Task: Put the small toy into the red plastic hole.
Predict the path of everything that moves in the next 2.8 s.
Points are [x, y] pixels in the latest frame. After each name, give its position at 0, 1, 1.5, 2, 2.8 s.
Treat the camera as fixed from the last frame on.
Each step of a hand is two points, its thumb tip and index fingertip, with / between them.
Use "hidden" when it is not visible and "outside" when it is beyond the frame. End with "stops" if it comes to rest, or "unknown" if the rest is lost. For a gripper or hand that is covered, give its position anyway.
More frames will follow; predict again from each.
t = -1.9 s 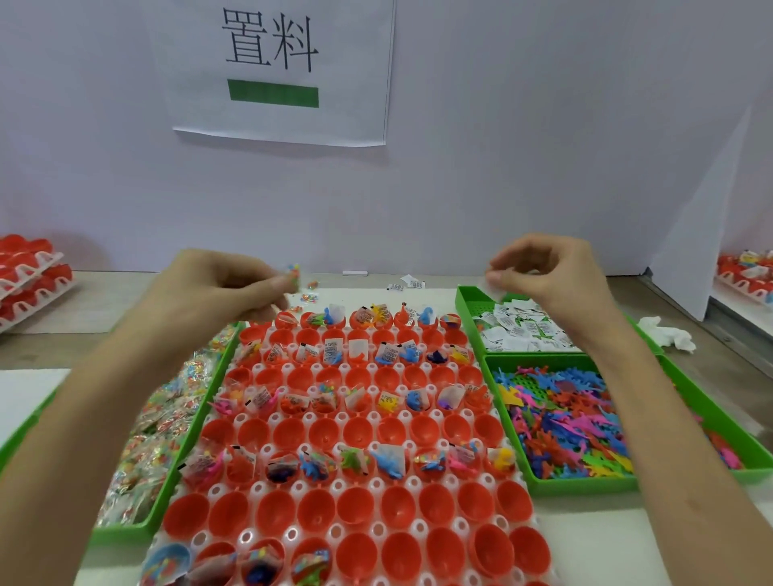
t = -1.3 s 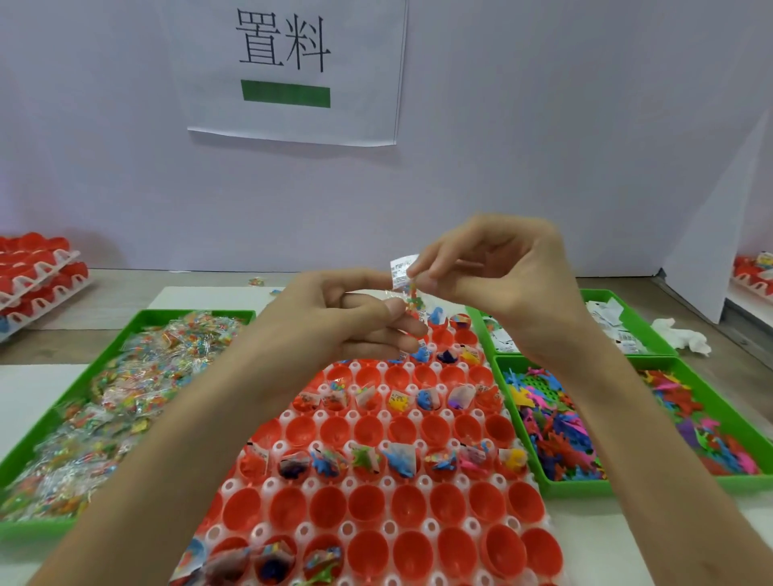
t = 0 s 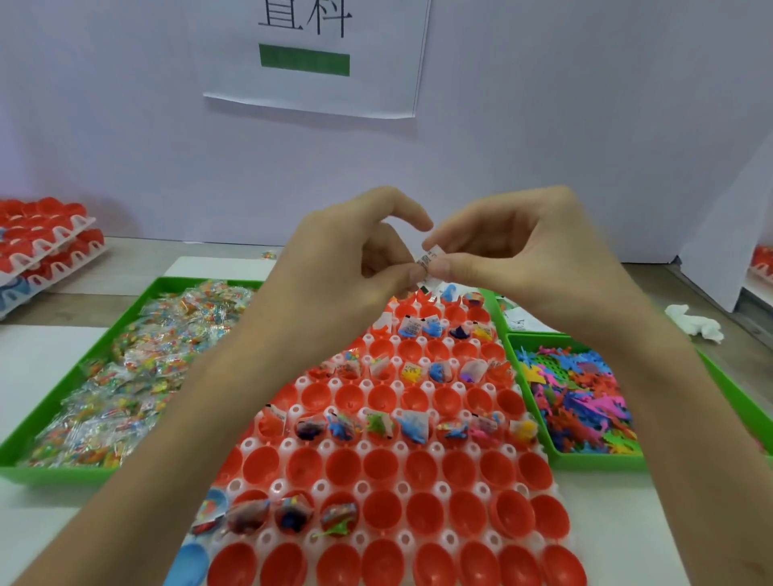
blue plastic toy animal: hidden hidden [558, 342] [566, 333] [436, 265]
white printed paper slip: [431, 261] [438, 275] [433, 279] [430, 277] [426, 242]
left hand: [424, 269]/[425, 233] [428, 280]/[428, 288] [425, 283]/[426, 289] [420, 283]/[425, 288] [428, 265]/[438, 270]
right hand: [427, 267]/[427, 245] [577, 364]/[566, 358] [556, 342]/[550, 344] [556, 324]/[548, 323] [443, 261]/[445, 248]

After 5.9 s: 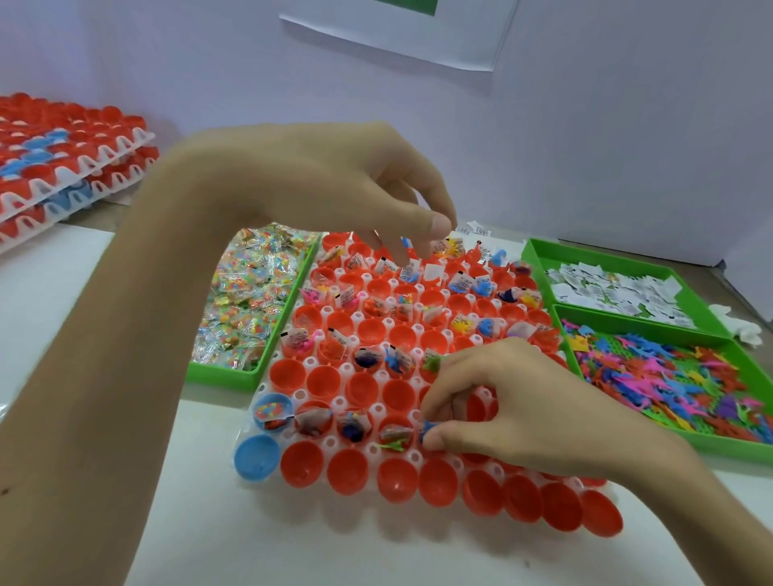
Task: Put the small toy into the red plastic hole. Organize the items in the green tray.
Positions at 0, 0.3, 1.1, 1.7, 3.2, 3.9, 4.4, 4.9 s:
white printed paper slip: hidden hidden hidden hidden [600, 268] [553, 222] [533, 231] [508, 221]
small clear candy packet: hidden hidden hidden hidden [359, 212] [520, 221] [516, 242] hidden
right hand: [421, 440]/[420, 429] [422, 433]/[419, 426] [610, 273]/[606, 273] [588, 293]/[588, 291] [618, 259]/[596, 256] [561, 223]/[563, 213] [529, 222]/[541, 207] [581, 274]/[577, 278]

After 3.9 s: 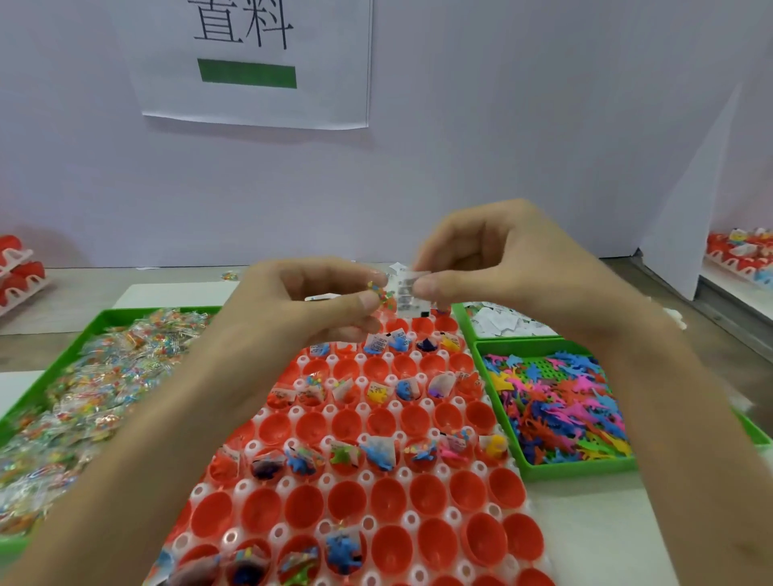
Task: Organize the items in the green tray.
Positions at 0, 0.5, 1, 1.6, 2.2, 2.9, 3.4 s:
pink plastic toy animal: hidden hidden hidden hidden [532, 338] [393, 299] [395, 300]
white printed paper slip: [411, 290] [391, 305] [368, 298] [364, 297] [370, 302] [379, 298] [387, 308]
small clear candy packet: [380, 294] [372, 323] hidden hidden hidden hidden hidden
left hand: [376, 303]/[386, 286] [390, 297]/[405, 285] [371, 306]/[391, 263] [367, 309]/[388, 274] [373, 313]/[396, 279] [394, 308]/[401, 272] [376, 310]/[408, 266]
right hand: [417, 291]/[419, 278] [387, 295]/[395, 278] [478, 317]/[476, 322] [526, 370]/[508, 365] [524, 331]/[513, 331] [406, 287]/[397, 277] [404, 298]/[404, 283]

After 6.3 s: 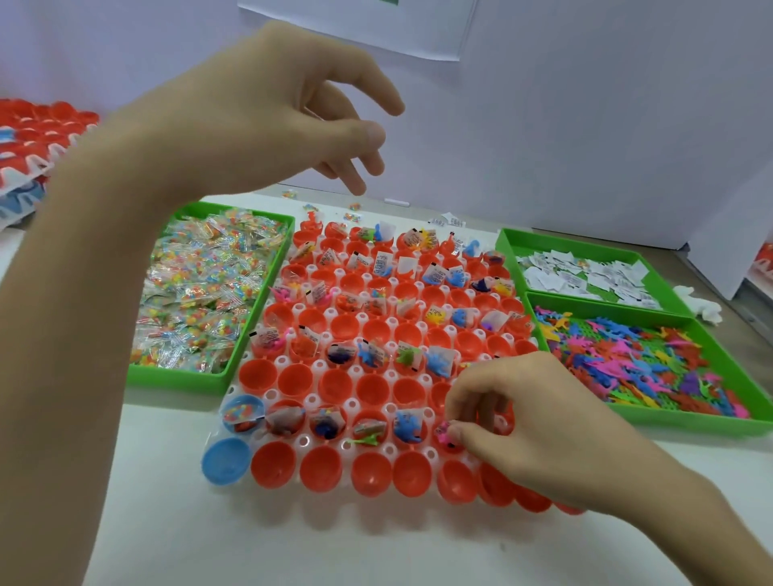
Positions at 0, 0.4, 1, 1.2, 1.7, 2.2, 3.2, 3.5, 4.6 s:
white printed paper slip: hidden hidden hidden hidden [560, 275] [521, 270] [581, 257] [558, 253] [527, 246]
small clear candy packet: hidden hidden hidden hidden [245, 235] [459, 251] hidden hidden hidden
right hand: [449, 429]/[454, 437] [435, 436]/[437, 429] [523, 308]/[520, 313] [578, 261]/[574, 262] [552, 270]/[552, 275] [534, 272]/[523, 263] [605, 244]/[576, 261] [564, 255]/[559, 272] [602, 287]/[597, 297]

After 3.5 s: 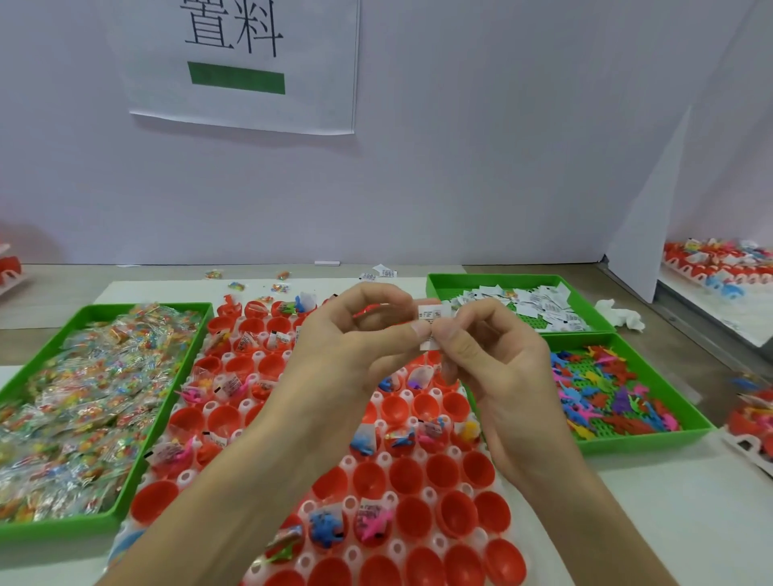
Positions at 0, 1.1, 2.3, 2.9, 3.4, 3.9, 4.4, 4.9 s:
pink plastic toy animal: hidden [509, 326] [419, 349] [420, 337] [431, 332] [429, 331] [436, 378] [416, 494]
white printed paper slip: [431, 324] [406, 318] [412, 335] [407, 326] [423, 334] [432, 327] [439, 375] [417, 490]
left hand: [432, 332]/[417, 308] [399, 325]/[383, 311] [418, 332]/[416, 313] [407, 322]/[394, 313] [427, 334]/[415, 316] [420, 336]/[422, 316] [419, 378]/[441, 351] [434, 336]/[443, 332]
right hand: [433, 326]/[442, 338] [511, 328]/[507, 339] [432, 335]/[440, 324] [432, 333]/[443, 325] [444, 330]/[452, 328] [426, 335]/[427, 310] [426, 388]/[429, 370] [415, 492]/[417, 490]

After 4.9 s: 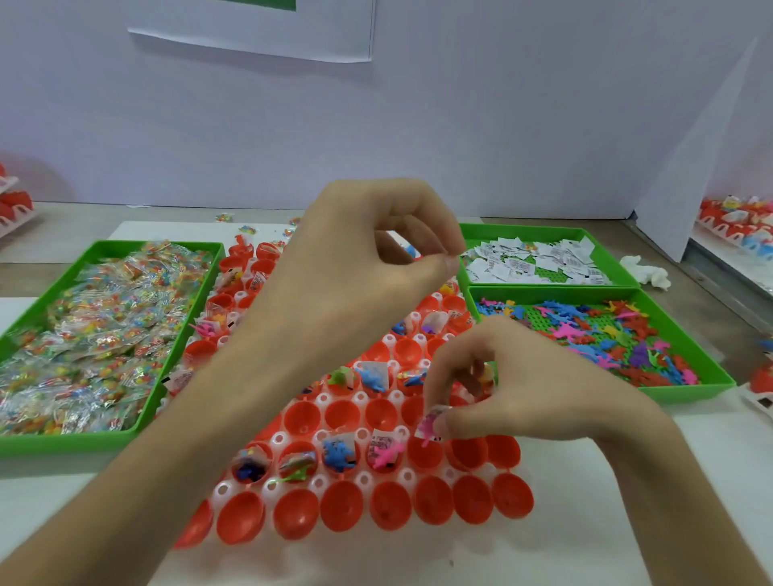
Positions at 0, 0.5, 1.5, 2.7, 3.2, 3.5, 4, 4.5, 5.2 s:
pink plastic toy animal: [430, 424] [419, 452] [426, 446] [423, 458] stops
white printed paper slip: [431, 422] [419, 449] hidden [423, 451] stops
red hinged plastic egg shell: [471, 477] [471, 477] [471, 477] [469, 473] [491, 409] [485, 392] [502, 379] [472, 474] [465, 477]
red plastic egg half: [467, 452] hidden hidden [469, 444] [476, 374] [472, 359] [446, 343] [425, 320] [436, 307]
left hand: [457, 266]/[469, 259] [446, 250]/[460, 242] [441, 242]/[456, 236] unknown
right hand: [428, 425]/[431, 422] [420, 454]/[426, 453] [422, 449]/[414, 453] [455, 434]/[456, 436] [477, 371]/[476, 358] [478, 340]/[475, 332] [490, 334]/[483, 321] [463, 430]/[461, 427] [439, 319]/[445, 287]

